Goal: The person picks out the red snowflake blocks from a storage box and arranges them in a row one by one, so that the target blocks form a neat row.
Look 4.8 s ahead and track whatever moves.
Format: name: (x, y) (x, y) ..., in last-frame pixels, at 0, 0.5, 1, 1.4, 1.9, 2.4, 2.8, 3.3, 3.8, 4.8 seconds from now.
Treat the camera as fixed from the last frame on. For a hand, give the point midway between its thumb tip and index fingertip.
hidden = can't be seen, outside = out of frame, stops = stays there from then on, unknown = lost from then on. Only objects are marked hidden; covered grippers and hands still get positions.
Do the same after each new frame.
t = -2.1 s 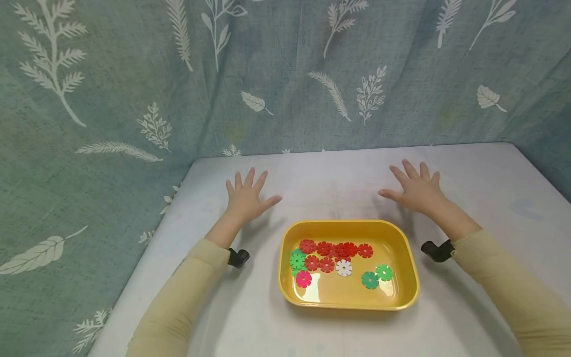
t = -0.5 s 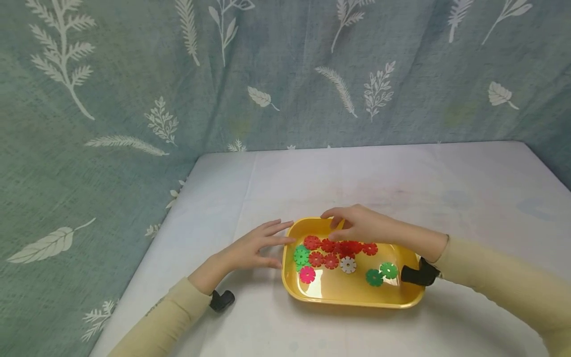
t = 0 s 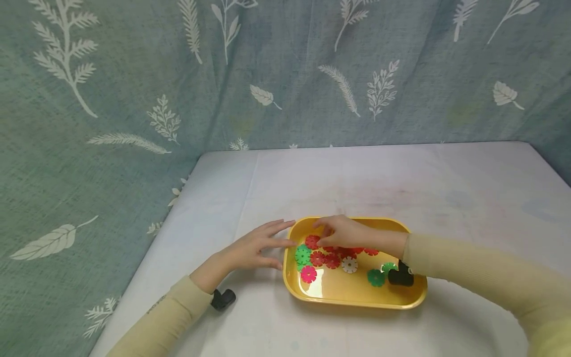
red snowflake block: (313, 242) (315, 243) (314, 248) (314, 246) (314, 237) (310, 201) (304, 173) (298, 154) (301, 157) (303, 185)
right hand: (304, 238) (301, 246) (299, 254) (299, 250) (302, 233) (299, 197) (293, 169) (289, 149) (292, 154) (294, 182)

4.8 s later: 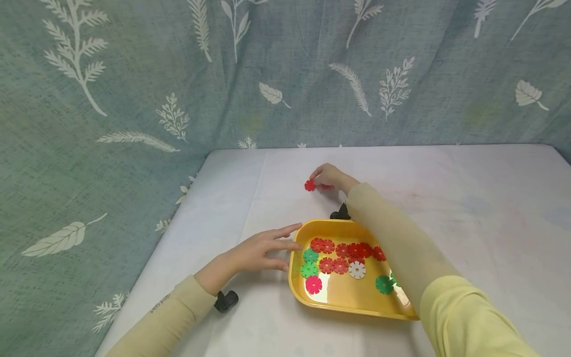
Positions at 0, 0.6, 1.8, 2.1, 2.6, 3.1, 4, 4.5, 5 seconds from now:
red snowflake block: (327, 266) (327, 266) (327, 266) (327, 266) (327, 266) (326, 262) (331, 261) (330, 254) (335, 220)
right hand: (302, 182) (302, 183) (313, 199) (317, 229) (316, 257) (312, 268) (317, 268) (316, 263) (319, 227)

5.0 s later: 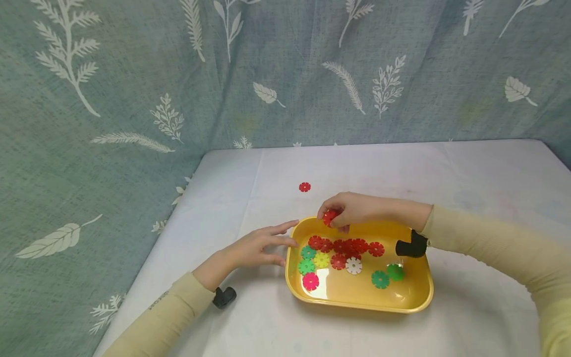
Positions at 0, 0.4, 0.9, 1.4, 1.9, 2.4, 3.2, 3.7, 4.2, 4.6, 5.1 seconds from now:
red snowflake block: (330, 217) (334, 178) (327, 163) (327, 168) (324, 181) (323, 185) stops
right hand: (314, 224) (316, 183) (311, 164) (313, 169) (311, 180) (309, 186) (310, 188) (309, 188) (321, 170) (327, 165) (329, 197)

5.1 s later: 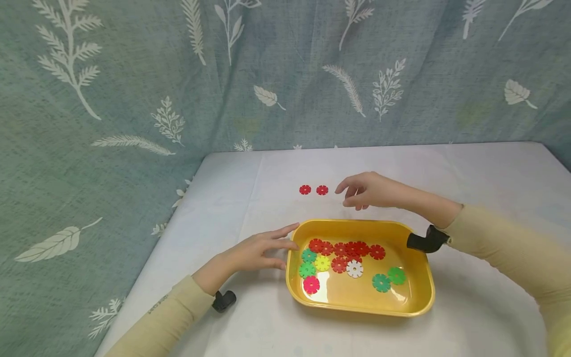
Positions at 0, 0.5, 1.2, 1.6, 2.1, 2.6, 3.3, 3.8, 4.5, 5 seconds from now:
red snowflake block: (339, 265) (339, 265) (339, 265) (338, 268) (339, 270) (337, 266) (336, 241) (346, 215) (352, 178) (346, 165)
right hand: (330, 200) (320, 240) (323, 267) (327, 272) (327, 276) (325, 268) (321, 244) (333, 218) (338, 180) (331, 166)

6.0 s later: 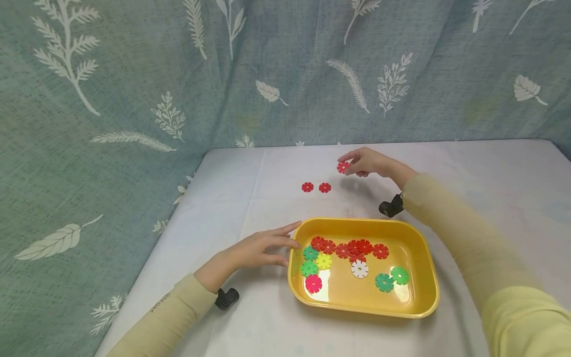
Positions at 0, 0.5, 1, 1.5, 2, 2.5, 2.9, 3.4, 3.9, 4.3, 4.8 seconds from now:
red snowflake block: (344, 167) (342, 181) (342, 186) stops
right hand: (330, 168) (328, 182) (329, 187) (331, 189) (331, 188) (333, 175) (331, 173) (319, 213) (312, 240) (308, 246) (308, 253)

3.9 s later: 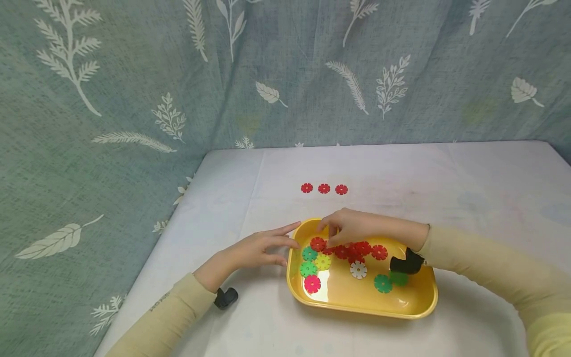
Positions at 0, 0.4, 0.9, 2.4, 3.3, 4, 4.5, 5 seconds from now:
red snowflake block: (318, 244) (318, 244) (321, 247) (326, 229) (350, 167) (358, 165) (361, 177) (360, 185)
right hand: (312, 240) (307, 246) (307, 253) (312, 230) (335, 165) (344, 165) (347, 177) (346, 186)

